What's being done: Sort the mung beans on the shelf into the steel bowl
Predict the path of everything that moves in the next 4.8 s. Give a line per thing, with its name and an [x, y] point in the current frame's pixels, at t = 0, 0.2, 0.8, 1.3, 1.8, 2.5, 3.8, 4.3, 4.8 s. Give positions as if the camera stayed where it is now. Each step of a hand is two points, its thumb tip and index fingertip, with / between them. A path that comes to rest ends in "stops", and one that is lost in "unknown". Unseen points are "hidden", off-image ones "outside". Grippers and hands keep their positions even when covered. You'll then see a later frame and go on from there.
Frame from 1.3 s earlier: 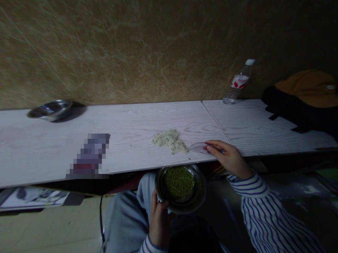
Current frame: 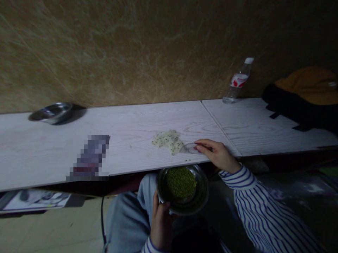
clear plastic scraper: [192, 148] [196, 150] [193, 153] [197, 149] [196, 150] [189, 162] [184, 150] [184, 155] [180, 155]
right hand: [198, 147]/[193, 144] [202, 149]/[198, 145] [201, 152]/[195, 149] [205, 148]/[200, 145] [203, 149]/[199, 147] [199, 160]/[193, 156] [192, 152]/[187, 148] [193, 154]/[189, 151] [190, 154]/[185, 151]

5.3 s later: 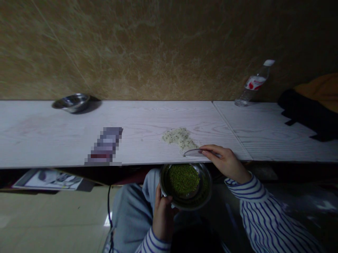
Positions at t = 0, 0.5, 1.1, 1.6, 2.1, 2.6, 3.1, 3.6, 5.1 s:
steel bowl of mung beans: [186, 186] [186, 185] [181, 185] [179, 183] [176, 184] [182, 182] [180, 180] [176, 179] [175, 183]
clear plastic scraper: [194, 153] [195, 154] [188, 155] [201, 147] [206, 144] [177, 125] [175, 135] [183, 128] [174, 142]
left hand: [170, 194]/[163, 178] [171, 193]/[165, 177] [166, 193]/[159, 177] [162, 187]/[157, 175] [160, 190]/[157, 173] [166, 185]/[159, 171] [163, 180]/[157, 168] [160, 180]/[155, 168] [159, 186]/[154, 172]
right hand: [203, 152]/[198, 149] [203, 154]/[198, 151] [198, 156]/[193, 151] [208, 149]/[206, 144] [213, 147]/[212, 141] [184, 125]/[180, 124] [183, 133]/[177, 132] [188, 130]/[185, 127] [180, 145]/[176, 141]

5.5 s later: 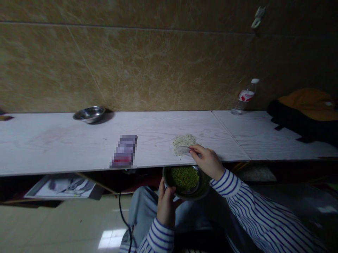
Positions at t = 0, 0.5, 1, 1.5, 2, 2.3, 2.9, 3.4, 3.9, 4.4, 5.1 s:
clear plastic scraper: [184, 150] [187, 157] [191, 151] [188, 154] [186, 156] [189, 150] [185, 154] stops
right hand: [191, 152]/[187, 148] [194, 157]/[191, 153] [198, 152]/[196, 148] [196, 155]/[193, 152] [193, 156]/[190, 153] [195, 152]/[193, 148] [193, 155]/[190, 152] [193, 155]/[190, 152] [192, 155]/[188, 152] stops

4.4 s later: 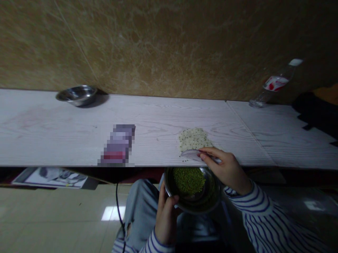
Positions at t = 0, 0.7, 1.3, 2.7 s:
clear plastic scraper: [192, 155] [193, 153] [191, 156] [201, 154]
right hand: [202, 156]/[198, 151] [202, 155]/[198, 149] [202, 157]/[197, 151] [210, 156]/[206, 150]

